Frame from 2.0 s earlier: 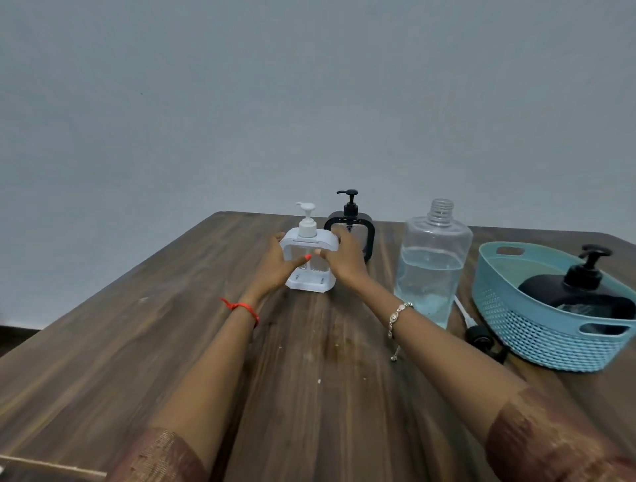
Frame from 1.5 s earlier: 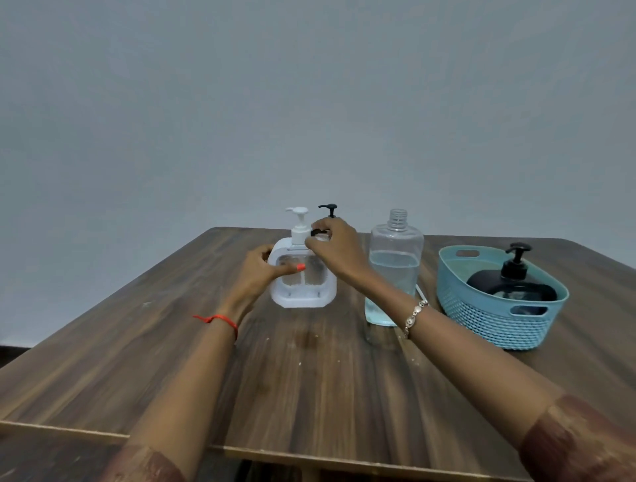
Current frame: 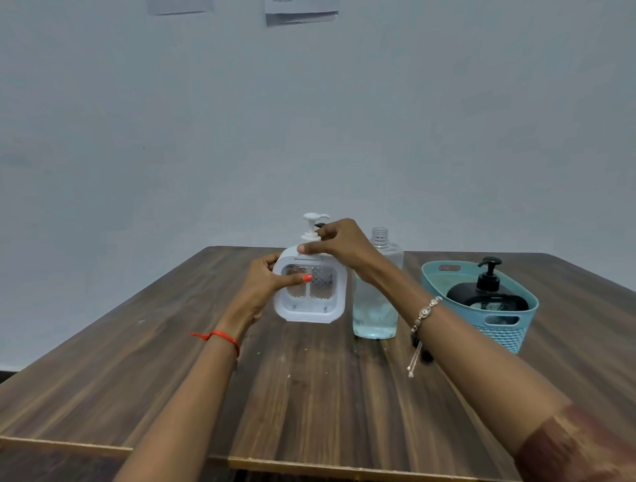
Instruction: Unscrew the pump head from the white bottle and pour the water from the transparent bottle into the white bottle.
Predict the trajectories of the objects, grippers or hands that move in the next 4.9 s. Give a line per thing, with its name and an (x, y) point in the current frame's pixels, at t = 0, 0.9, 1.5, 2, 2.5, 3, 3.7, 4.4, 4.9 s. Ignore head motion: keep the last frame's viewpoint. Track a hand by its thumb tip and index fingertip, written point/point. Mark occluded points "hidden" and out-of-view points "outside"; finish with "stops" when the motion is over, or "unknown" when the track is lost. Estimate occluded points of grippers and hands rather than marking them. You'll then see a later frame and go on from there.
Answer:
white square dispenser bottle: (310, 284) (302, 290) (290, 279) (300, 277) (308, 272) (308, 266) (322, 261) (327, 265) (329, 268)
white pump head: (311, 232) (353, 184) (333, 353) stops
tall transparent bottle: (377, 290) (377, 290) (377, 290) (377, 290) (376, 289) (380, 243) (402, 229) (411, 231) (414, 228)
left hand: (309, 278)/(304, 260) (301, 285)/(296, 268) (293, 269)/(278, 257) (301, 267)/(284, 254) (309, 262)/(290, 249) (317, 258)/(292, 244) (333, 251)/(301, 237) (338, 256)/(310, 235) (341, 259)/(309, 237)
right hand: (301, 250)/(312, 254) (342, 197)/(343, 182) (350, 350)/(321, 345) (380, 287)/(366, 273) (361, 285)/(375, 260) (356, 242)/(381, 205) (385, 235)/(378, 193) (397, 243)/(381, 203) (400, 243)/(383, 202)

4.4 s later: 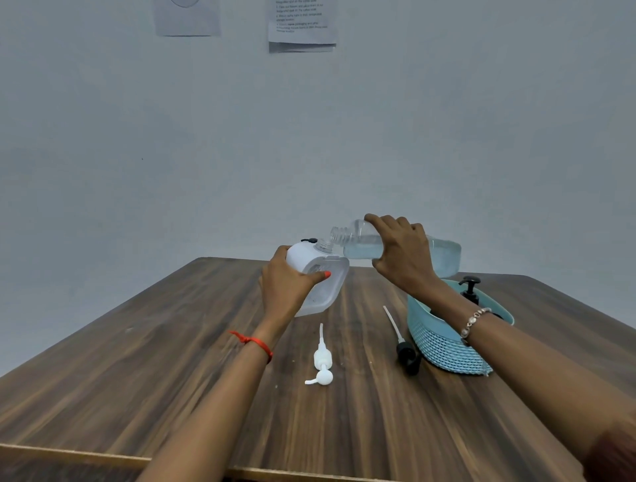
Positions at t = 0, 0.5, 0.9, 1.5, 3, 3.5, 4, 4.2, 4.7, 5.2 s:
white square dispenser bottle: (318, 278) (320, 280) (320, 282) (320, 282) (319, 288) (319, 290) (313, 288) (307, 290) (300, 298) (285, 296)
tall transparent bottle: (397, 248) (401, 247) (402, 248) (402, 248) (400, 250) (399, 251) (386, 248) (371, 260) (366, 303) (375, 312)
left hand: (329, 270)/(303, 249) (331, 273)/(302, 251) (332, 274)/(302, 254) (331, 273)/(301, 253) (330, 280)/(299, 259) (330, 281)/(300, 263) (324, 279)/(297, 263) (316, 281)/(294, 268) (304, 290)/(288, 273) (289, 289)/(274, 270)
right hand: (385, 259)/(371, 222) (387, 260)/(372, 220) (389, 259)/(371, 222) (389, 260)/(371, 221) (388, 263)/(368, 224) (387, 263)/(368, 225) (362, 255)/(366, 211) (353, 258)/(372, 224) (355, 304)/(364, 275) (358, 299)/(348, 305)

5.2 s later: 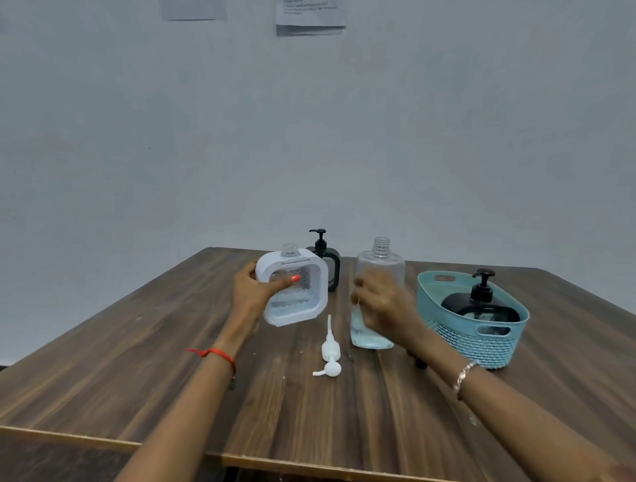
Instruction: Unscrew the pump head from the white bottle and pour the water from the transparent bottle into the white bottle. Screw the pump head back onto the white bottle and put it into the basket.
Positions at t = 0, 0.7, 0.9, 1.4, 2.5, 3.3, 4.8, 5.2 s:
white square dispenser bottle: (293, 287) (301, 288) (317, 288) (326, 291) (341, 289) (348, 290) (364, 294) (402, 270)
white pump head: (330, 352) (356, 201) (352, 171) (349, 194) (345, 235) (355, 236) (369, 238) (407, 216)
left hand: (297, 280)/(282, 261) (306, 281)/(291, 262) (321, 283)/(306, 263) (330, 285)/(316, 263) (347, 280)/(331, 257) (354, 281)/(340, 260) (373, 280)/(353, 263) (416, 256)/(389, 236)
right hand: (367, 290)/(357, 297) (344, 219)/(345, 212) (337, 187)/(342, 182) (334, 208)/(340, 206) (331, 241)/(351, 246) (336, 251)/(357, 250) (353, 247)/(377, 262) (423, 235)/(419, 224)

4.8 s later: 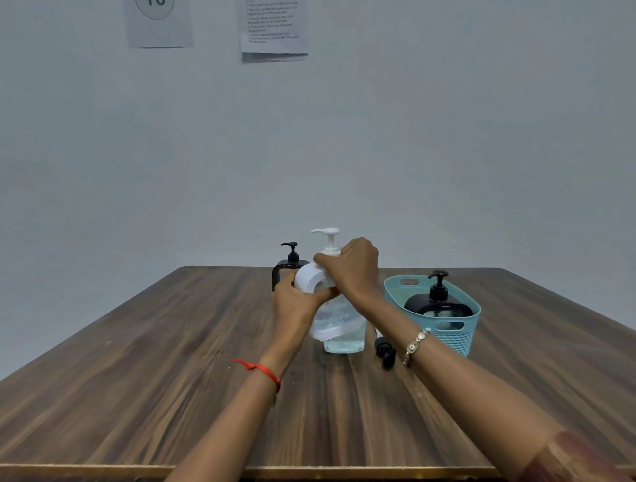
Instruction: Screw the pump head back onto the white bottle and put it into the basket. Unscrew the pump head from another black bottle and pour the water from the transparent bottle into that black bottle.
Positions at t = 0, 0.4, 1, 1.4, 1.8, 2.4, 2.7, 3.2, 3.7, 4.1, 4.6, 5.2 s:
white square dispenser bottle: (331, 301) (364, 276) (423, 231) (421, 257) (416, 287) (416, 295) (420, 293) (412, 295) stops
white pump head: (330, 247) (363, 226) (425, 188) (421, 223) (419, 261) (422, 278) stops
black square dispenser bottle: (284, 275) (284, 275) (284, 275) (284, 275) (284, 275) (284, 275) (284, 275) (284, 275) (284, 275) (284, 275) (289, 280) (268, 287)
black pump head: (293, 254) (293, 254) (293, 254) (293, 254) (293, 254) (293, 254) (293, 254) (293, 254) (293, 254) (293, 254) (290, 255) (272, 250)
left hand: (336, 287)/(318, 272) (373, 262)/(349, 245) (426, 214)/(402, 200) (421, 246)/(406, 232) (416, 282)/(416, 272) (411, 294)/(412, 291) (415, 290)/(414, 292) (404, 253)/(405, 253) (282, 241)/(274, 228) (283, 278)/(274, 272) (285, 279)/(277, 272) (268, 286)/(262, 273)
right hand: (316, 257)/(338, 269) (378, 242)/(375, 233) (442, 208)/(436, 196) (434, 237)/(429, 225) (433, 274)/(427, 267) (440, 291)/(436, 291) (440, 290)/(434, 294) (437, 204)/(433, 200) (292, 237)/(296, 224) (291, 281)/(316, 270) (299, 282)/(313, 269) (291, 268)/(296, 266)

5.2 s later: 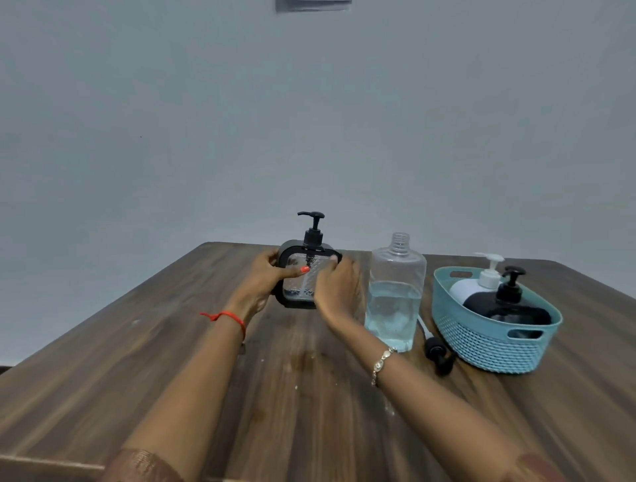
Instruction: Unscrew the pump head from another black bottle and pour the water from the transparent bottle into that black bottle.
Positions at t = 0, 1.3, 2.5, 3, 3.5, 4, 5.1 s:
tall transparent bottle: (395, 295) (395, 295) (395, 295) (395, 295) (395, 295) (395, 301) (432, 236)
black square dispenser bottle: (307, 275) (335, 300) (302, 310) (295, 303) (312, 297) (329, 289) (341, 279)
black pump head: (313, 233) (341, 248) (377, 203) (349, 364) stops
left hand: (307, 273)/(299, 258) (333, 304)/(321, 275) (299, 306)/(289, 289) (294, 297)/(279, 282) (310, 291)/(295, 277) (327, 287)/(311, 269) (345, 281)/(323, 255)
right hand: (336, 255)/(339, 253) (340, 258)/(341, 241) (363, 216)/(369, 193) (350, 359)/(328, 356) (406, 271)/(427, 241) (376, 281)/(398, 266) (405, 246)/(405, 203)

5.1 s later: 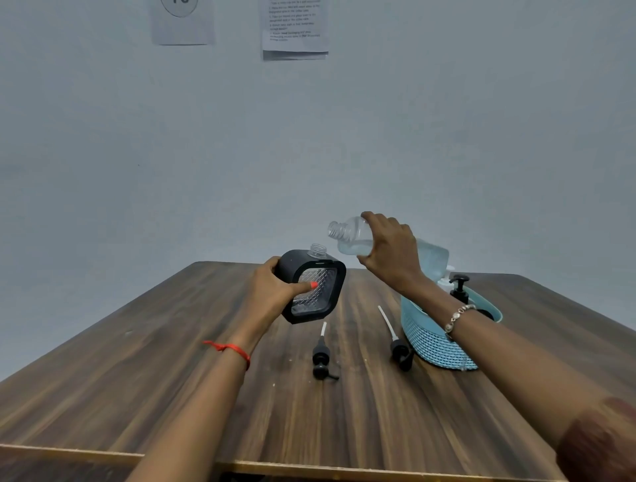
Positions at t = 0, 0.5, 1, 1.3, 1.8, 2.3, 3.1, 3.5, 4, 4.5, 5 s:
tall transparent bottle: (389, 248) (394, 249) (394, 248) (394, 248) (393, 249) (392, 248) (389, 250) (388, 250) (385, 256) (366, 282) (360, 303)
black square dispenser bottle: (312, 286) (320, 287) (319, 290) (319, 291) (319, 293) (317, 294) (316, 296) (314, 297) (313, 298) (299, 302) (294, 305)
left hand: (315, 287)/(297, 266) (321, 287)/(304, 266) (321, 291)/(303, 270) (322, 291)/(304, 271) (322, 295)/(304, 272) (321, 295)/(304, 274) (321, 297)/(304, 276) (320, 296)/(303, 275) (317, 297)/(301, 275) (302, 300)/(287, 280) (294, 303)/(281, 283)
right hand: (366, 258)/(364, 221) (375, 266)/(365, 228) (377, 265)/(364, 228) (377, 266)/(363, 229) (378, 268)/(363, 231) (378, 267)/(361, 231) (375, 269)/(360, 232) (375, 270)/(359, 233) (365, 265)/(357, 229) (350, 274)/(365, 248) (350, 295)/(361, 266)

